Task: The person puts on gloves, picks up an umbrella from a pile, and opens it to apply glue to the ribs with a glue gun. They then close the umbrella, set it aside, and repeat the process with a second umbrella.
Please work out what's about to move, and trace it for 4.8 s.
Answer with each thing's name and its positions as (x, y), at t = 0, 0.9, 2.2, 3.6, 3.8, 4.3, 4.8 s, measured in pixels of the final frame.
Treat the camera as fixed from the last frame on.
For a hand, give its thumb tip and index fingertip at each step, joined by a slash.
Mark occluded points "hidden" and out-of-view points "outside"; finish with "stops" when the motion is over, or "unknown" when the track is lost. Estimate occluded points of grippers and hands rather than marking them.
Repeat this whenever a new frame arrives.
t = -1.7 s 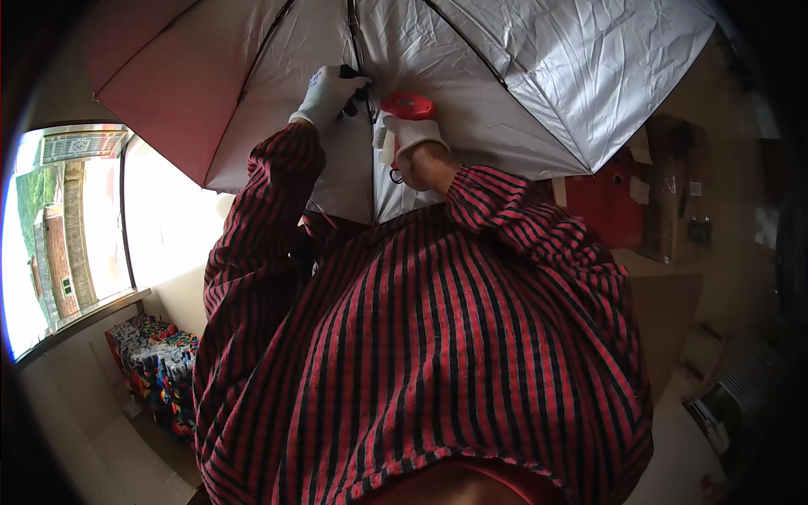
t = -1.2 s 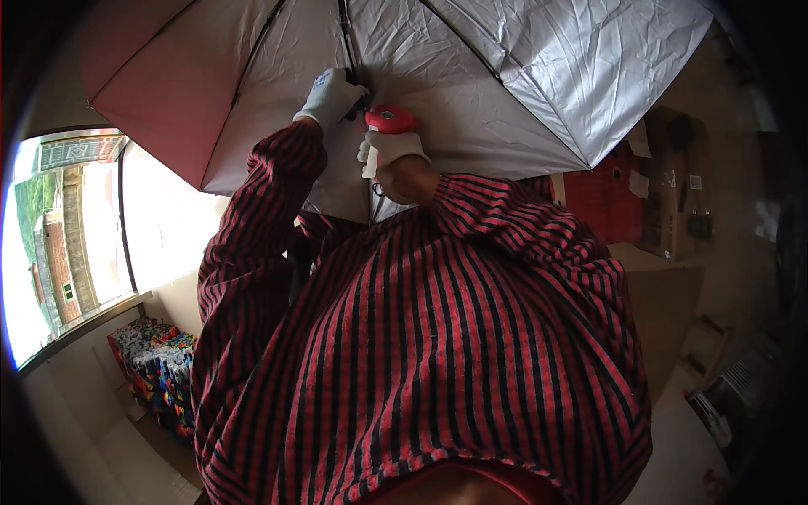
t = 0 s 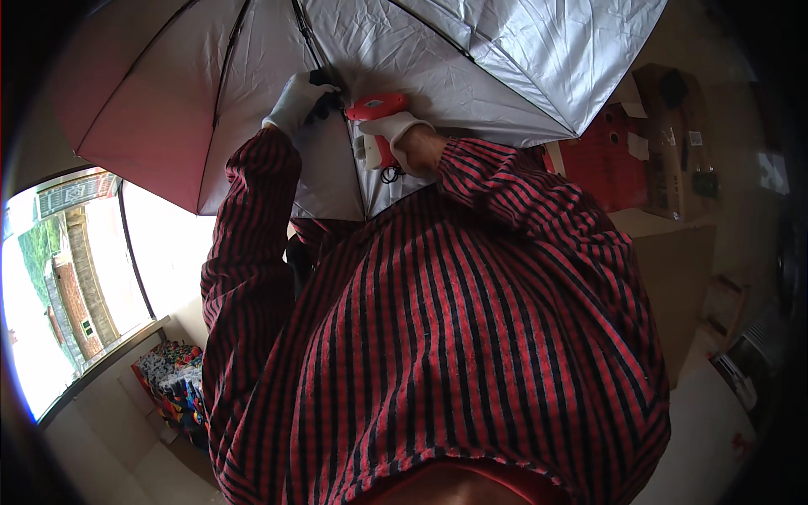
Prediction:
maroon umbrella with silver lining: (353, 69) (341, 58) (342, 27) outside outside stops
red and white glue gun: (377, 111) (379, 108) (387, 46) (359, 17) stops
left hand: (336, 85)/(337, 88) (335, 84)/(335, 88) (334, 65)/(326, 68) (318, 45)/(322, 45) (320, 44)/(325, 43) stops
right hand: (360, 130)/(359, 133) (363, 120)/(362, 125) (372, 73)/(374, 61) (346, 26)/(342, 30) (349, 26)/(340, 31) (344, 26)/(338, 33) (341, 42)/(353, 32)

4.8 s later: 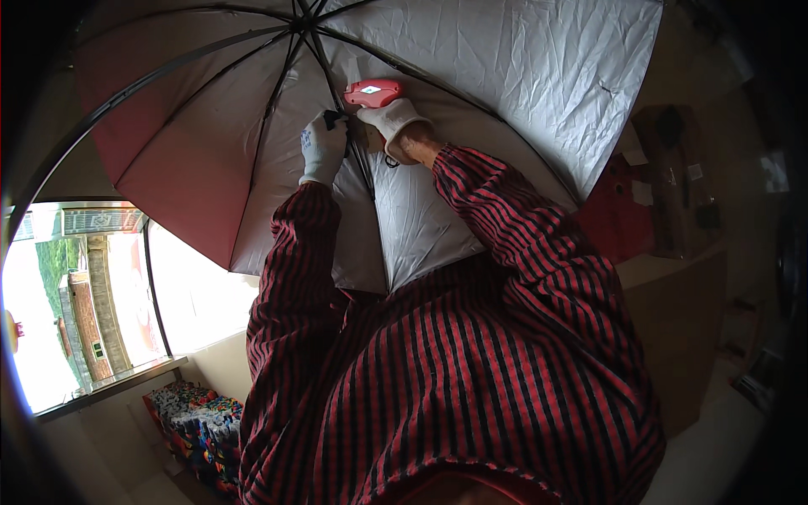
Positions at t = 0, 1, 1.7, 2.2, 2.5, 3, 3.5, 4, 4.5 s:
maroon umbrella with silver lining: (353, 66) (357, 70) (352, 70) (362, 116) (375, 135) (376, 137) (373, 136) (369, 130) (370, 119)
red and white glue gun: (374, 97) (375, 104) (367, 95) (396, 138) (399, 180) (394, 189) (398, 185) (398, 183) (393, 181)
left hand: (341, 119)/(341, 116) (339, 121)/(341, 118) (342, 120)/(341, 117) (352, 133)/(349, 143) (363, 152)/(360, 160) (365, 161)/(363, 165) (363, 161)/(364, 165) (365, 162)/(366, 166) (368, 156)/(361, 156)
right hand: (357, 120)/(367, 110) (362, 113)/(358, 112) (349, 104)/(351, 110) (386, 167)/(382, 161) (382, 224)/(377, 209) (372, 202)/(377, 206) (382, 199)/(383, 203) (385, 198)/(383, 201) (380, 194)/(384, 196)

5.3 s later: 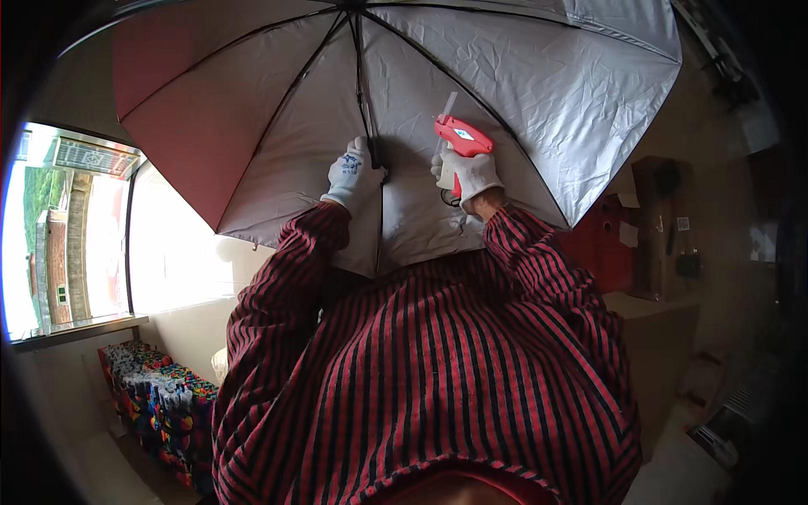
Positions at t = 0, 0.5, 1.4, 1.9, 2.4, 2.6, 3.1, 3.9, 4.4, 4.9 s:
maroon umbrella with silver lining: (385, 88) (391, 88) (389, 65) (387, 59) (389, 57) (387, 54) (398, 124) (397, 129) (393, 123) (376, 108)
red and white glue gun: (462, 141) (458, 140) (394, 101) (403, 96) (399, 91) (397, 90) (422, 163) (407, 185) (410, 180) (434, 123)
left hand: (383, 169)/(361, 143) (377, 173)/(363, 143) (363, 107)/(361, 104) (359, 106)/(361, 104) (361, 106)/(360, 103) (366, 106)/(365, 105) (378, 144)/(375, 149) (380, 154)/(375, 154) (384, 150)/(380, 154) (284, 116)/(265, 108)
right hand: (442, 149)/(438, 154) (442, 149)/(437, 155) (376, 111)/(384, 116) (387, 104)/(382, 102) (382, 99)/(377, 100) (380, 98)/(380, 101) (404, 185)/(400, 190) (386, 196)/(386, 200) (392, 196)/(396, 197) (417, 141)/(415, 137)

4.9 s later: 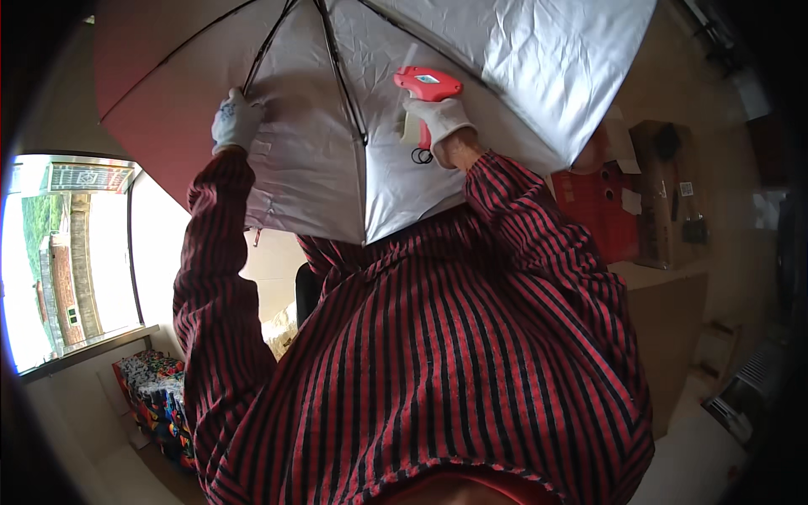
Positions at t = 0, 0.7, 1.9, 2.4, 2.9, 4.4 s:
maroon umbrella with silver lining: (366, 82) (376, 60) (371, 28) (376, 25) (361, 27) (378, 96)
red and white glue gun: (427, 90) (450, 97) (383, 63) (385, 60) (377, 58) (401, 150)
left hand: (270, 100)/(250, 94) (359, 150)/(344, 126) (345, 75)/(349, 73) (346, 74)/(350, 72) (347, 76)/(350, 77) (364, 122)/(362, 126)
right hand: (411, 109)/(409, 105) (432, 108)/(429, 113) (367, 94)/(362, 81) (368, 67)/(364, 69) (362, 69)/(363, 72) (386, 164)/(383, 168)

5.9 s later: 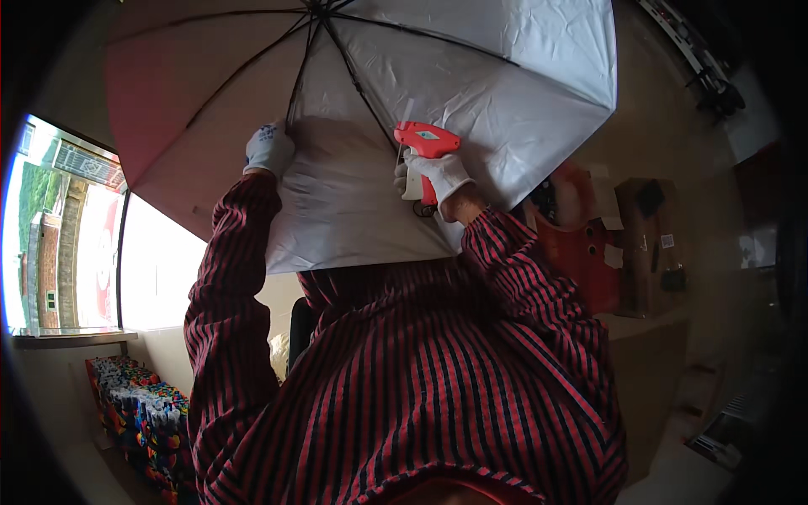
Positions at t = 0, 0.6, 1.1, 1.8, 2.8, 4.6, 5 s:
maroon umbrella with silver lining: (353, 95) (376, 111) (383, 85) (388, 87) (382, 79) (385, 161) (384, 159)
red and white glue gun: (427, 144) (434, 169) (391, 122) (387, 122) (395, 114) (387, 216) (392, 217)
left hand: (289, 134)/(284, 129) (362, 195)/(347, 181) (359, 128)/(353, 127) (360, 129)/(353, 129) (360, 129)/(355, 131) (368, 181)/(364, 182) (368, 179)/(366, 181)
right hand: (410, 155)/(407, 155) (415, 177)/(411, 181) (372, 141)/(375, 136) (367, 132)/(377, 137) (378, 125)/(374, 123) (367, 229)/(364, 234) (371, 229)/(371, 233)

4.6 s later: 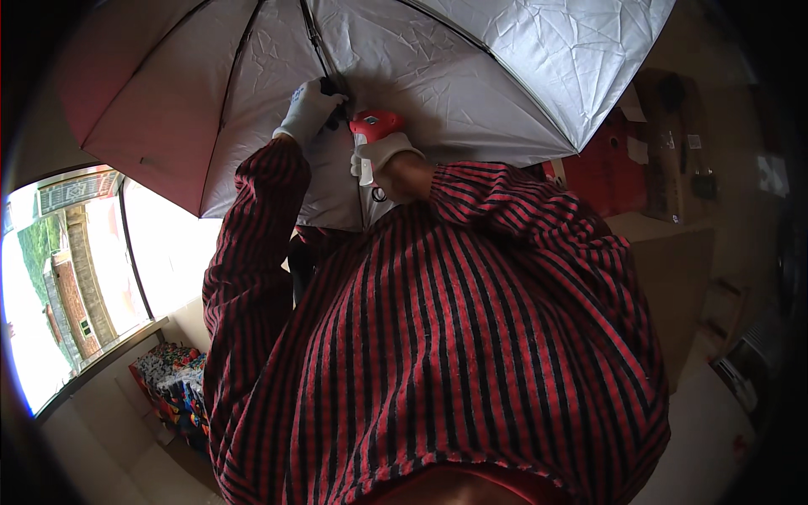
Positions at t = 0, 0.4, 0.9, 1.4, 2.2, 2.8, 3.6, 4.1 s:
maroon umbrella with silver lining: (360, 69) (358, 68) (351, 63) (343, 37) (344, 38) (329, 25) outside hidden
red and white glue gun: (375, 128) (379, 128) (379, 121) (401, 112) hidden hidden hidden hidden
left hand: (344, 96)/(340, 98) (343, 93)/(343, 96) (337, 92)/(339, 96) (340, 96)/(337, 106) (313, 72)/(317, 77) (235, 14)/(249, 20) outside unknown
right hand: (356, 146)/(354, 152) (359, 146)/(360, 150) (365, 134)/(365, 140) (387, 126)/(384, 123) (589, 176)/(600, 179) (584, 174)/(605, 178) (620, 149)/(631, 147) (324, 121)/(287, 162)

